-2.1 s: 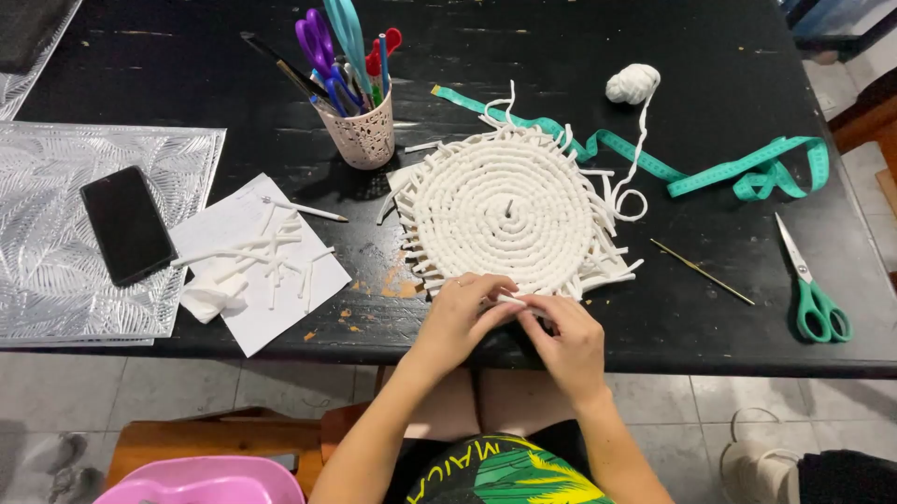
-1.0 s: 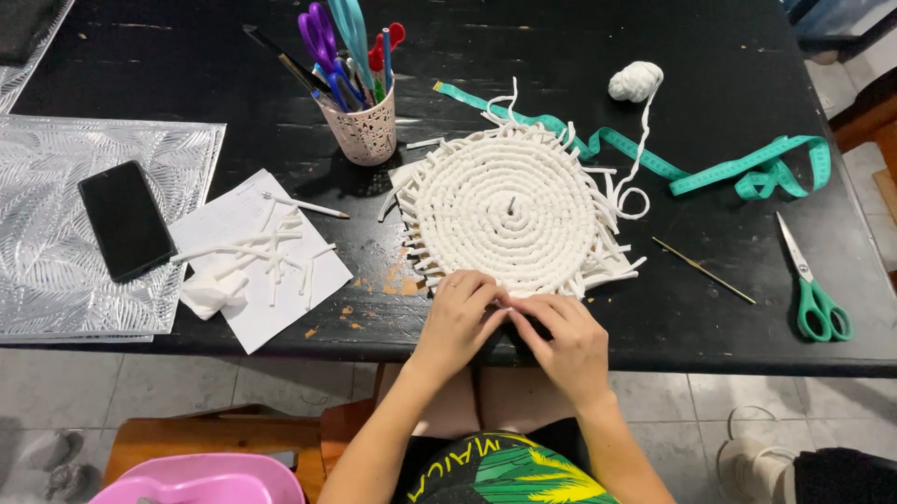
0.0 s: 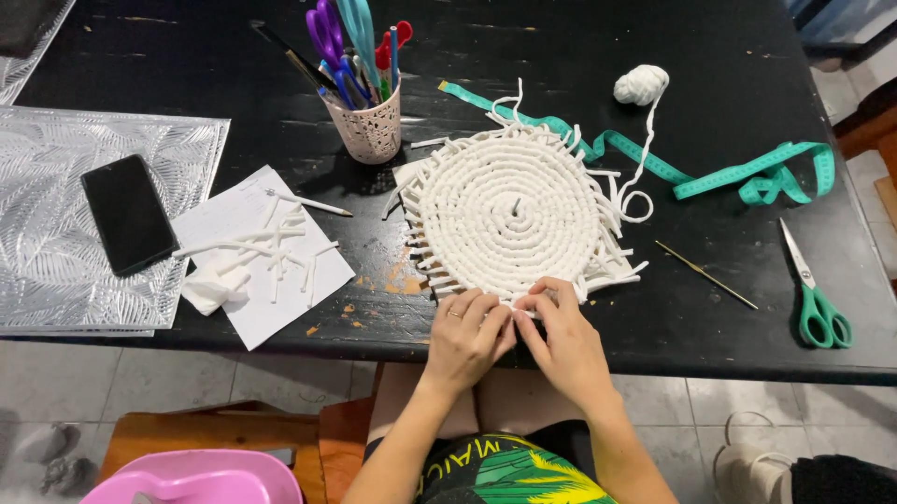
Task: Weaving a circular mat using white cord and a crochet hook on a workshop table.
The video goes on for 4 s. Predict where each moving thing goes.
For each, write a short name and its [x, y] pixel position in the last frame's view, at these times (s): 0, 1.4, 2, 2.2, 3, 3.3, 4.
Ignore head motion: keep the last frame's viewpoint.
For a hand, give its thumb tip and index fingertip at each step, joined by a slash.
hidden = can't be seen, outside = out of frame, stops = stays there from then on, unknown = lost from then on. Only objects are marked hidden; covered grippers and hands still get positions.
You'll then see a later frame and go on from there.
left hand: [512, 311]/[506, 313] [504, 311]/[505, 310] [496, 324]/[493, 325] [498, 320]/[495, 319] [510, 329]/[501, 336] [485, 315]/[471, 312] [522, 367]/[523, 348]
right hand: [514, 314]/[521, 314] [525, 310]/[525, 303] [518, 303]/[524, 301] [519, 304]/[525, 302] [515, 295]/[505, 298] [530, 321]/[547, 312] [539, 321]/[543, 311]

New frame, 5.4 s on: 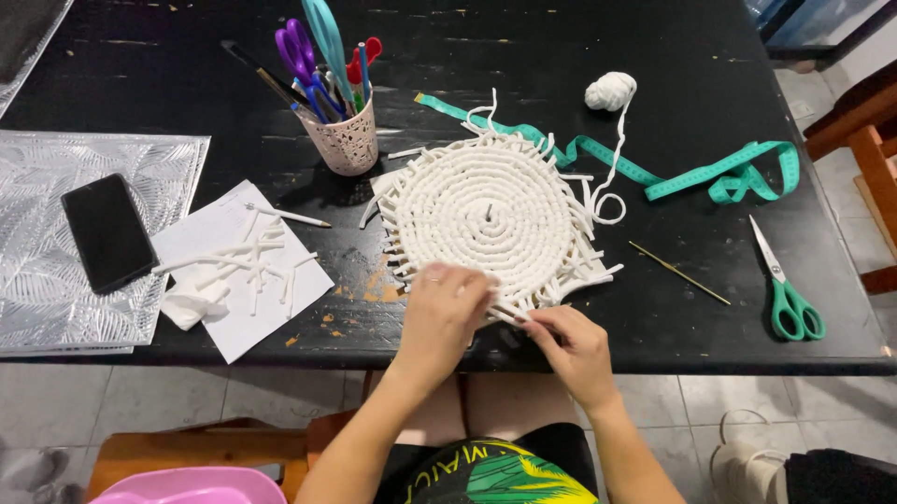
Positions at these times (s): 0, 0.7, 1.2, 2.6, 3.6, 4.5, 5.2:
left hand: [495, 293]/[493, 285] [505, 325]/[500, 321] [519, 340]/[500, 323] [485, 322]/[468, 333] [509, 305]/[508, 298] [498, 318]/[493, 316] [483, 315]/[484, 315]
right hand: [525, 324]/[523, 321] [522, 327]/[521, 322] [516, 326]/[515, 324] [506, 309]/[507, 303] [514, 311]/[518, 302] [506, 319]/[514, 313] [510, 317]/[511, 307]

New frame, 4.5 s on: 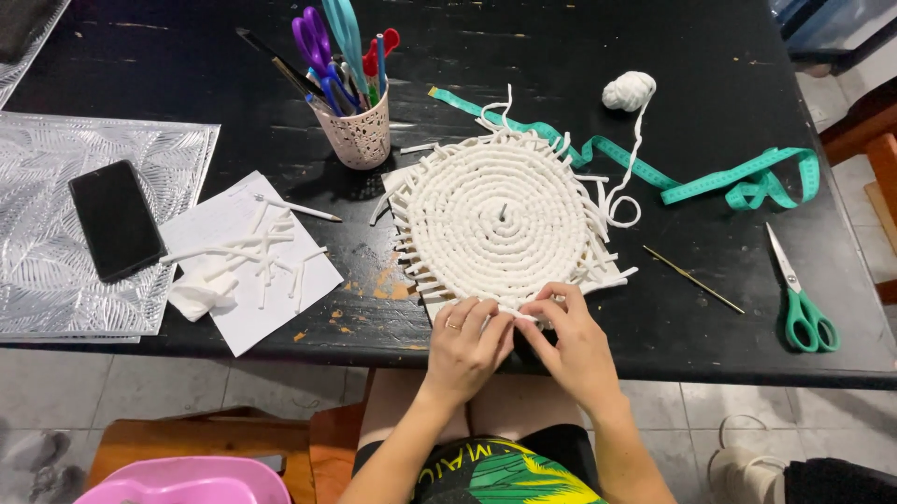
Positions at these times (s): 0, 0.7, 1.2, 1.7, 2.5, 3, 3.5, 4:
left hand: [510, 321]/[505, 320] [494, 318]/[496, 318] [496, 355]/[491, 360] [504, 356]/[501, 359] [515, 315]/[500, 305] [527, 346]/[532, 314] [547, 362]/[566, 345] [538, 305]/[531, 295]
right hand: [518, 323]/[526, 317] [522, 321]/[524, 311] [529, 306]/[532, 305] [533, 311]/[528, 307] [528, 323]/[541, 312] [548, 343]/[543, 336] [566, 319]/[557, 298] [551, 304]/[553, 289]

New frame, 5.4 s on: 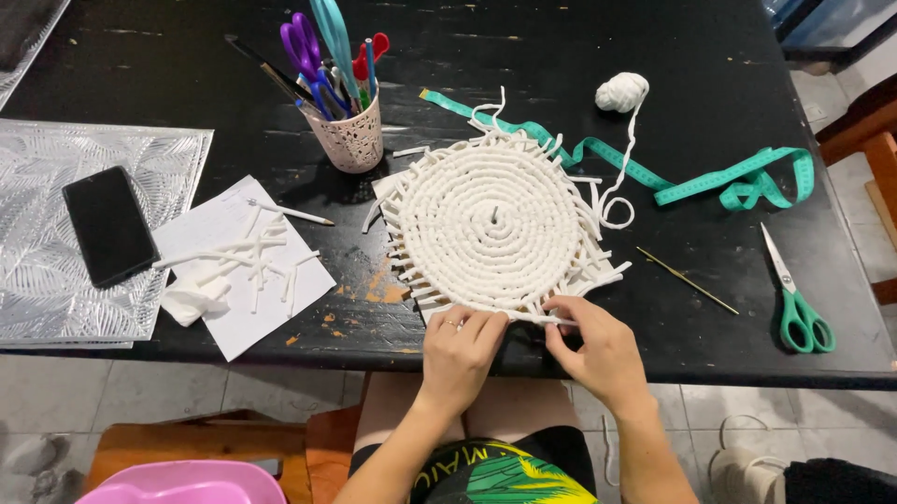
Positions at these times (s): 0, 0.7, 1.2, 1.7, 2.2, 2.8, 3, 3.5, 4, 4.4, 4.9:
left hand: [505, 319]/[503, 320] [495, 320]/[504, 319] [505, 330]/[484, 349] [486, 365]/[488, 370] [523, 308]/[519, 303] [510, 316]/[509, 307] [517, 332]/[508, 324] [528, 343]/[507, 331] [508, 321]/[509, 322] [507, 325]/[499, 331] [506, 336]/[502, 340]
right hand: [544, 326]/[546, 306] [535, 313]/[529, 310] [529, 314]/[527, 307] [519, 312]/[525, 307] [523, 320]/[530, 301] [526, 322]/[528, 317] [521, 323]/[524, 322] [525, 321]/[527, 319] [531, 324]/[533, 315] [529, 313]/[528, 307] [527, 313]/[520, 310]

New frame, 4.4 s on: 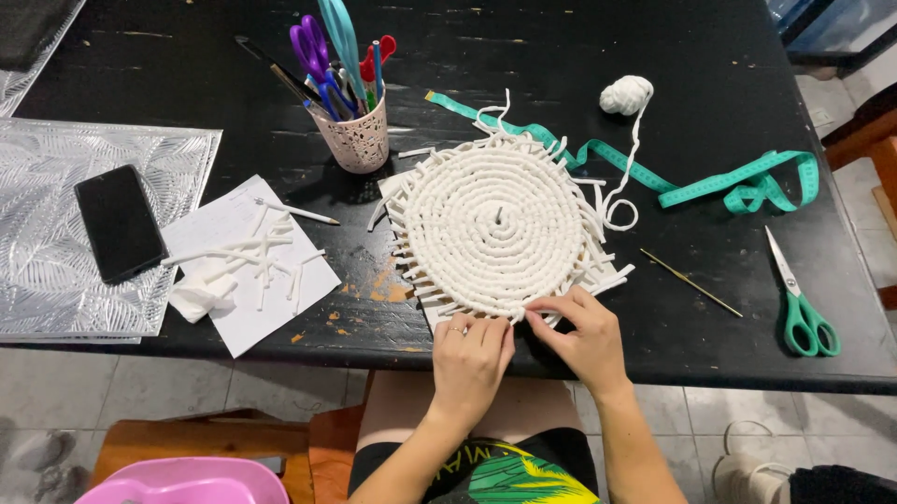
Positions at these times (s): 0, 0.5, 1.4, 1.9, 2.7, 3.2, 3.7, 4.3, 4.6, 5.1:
left hand: [509, 325]/[501, 331] [508, 336]/[504, 340] [527, 379]/[516, 331] [531, 354]/[522, 318] [572, 370]/[564, 404] [541, 310]/[528, 299] [532, 308]/[526, 305] [559, 359]/[522, 366] [543, 322]/[536, 326] [519, 306]/[520, 316]
right hand: [531, 314]/[531, 307] [529, 313]/[523, 310] [534, 321]/[544, 314] [531, 330]/[534, 334] [559, 325]/[551, 319] [549, 303]/[549, 290] [549, 315]/[544, 310] [547, 320]/[554, 306] [544, 323]/[549, 305] [553, 318]/[550, 303]

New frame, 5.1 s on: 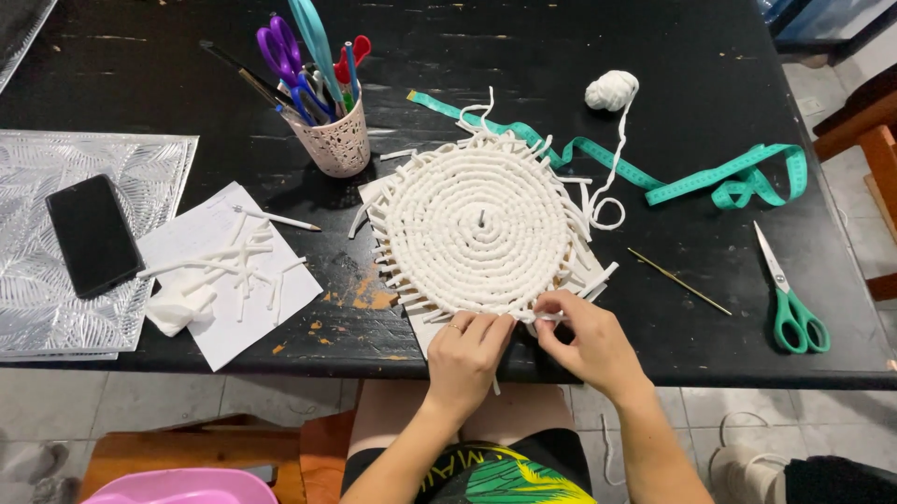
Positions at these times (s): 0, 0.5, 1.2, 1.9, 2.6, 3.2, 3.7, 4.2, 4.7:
left hand: [505, 315]/[506, 325] [506, 330]/[494, 343] [524, 304]/[519, 296] [517, 312]/[514, 308] [524, 327]/[523, 325] [525, 338]/[526, 344] [534, 325]/[519, 322] [525, 332]/[512, 330] [537, 349]/[528, 355]
right hand: [541, 325]/[538, 309] [525, 315]/[525, 307] [546, 306]/[537, 298] [533, 320]/[534, 313] [536, 322]/[538, 314] [536, 324]/[537, 320] [540, 316]/[533, 313] stops

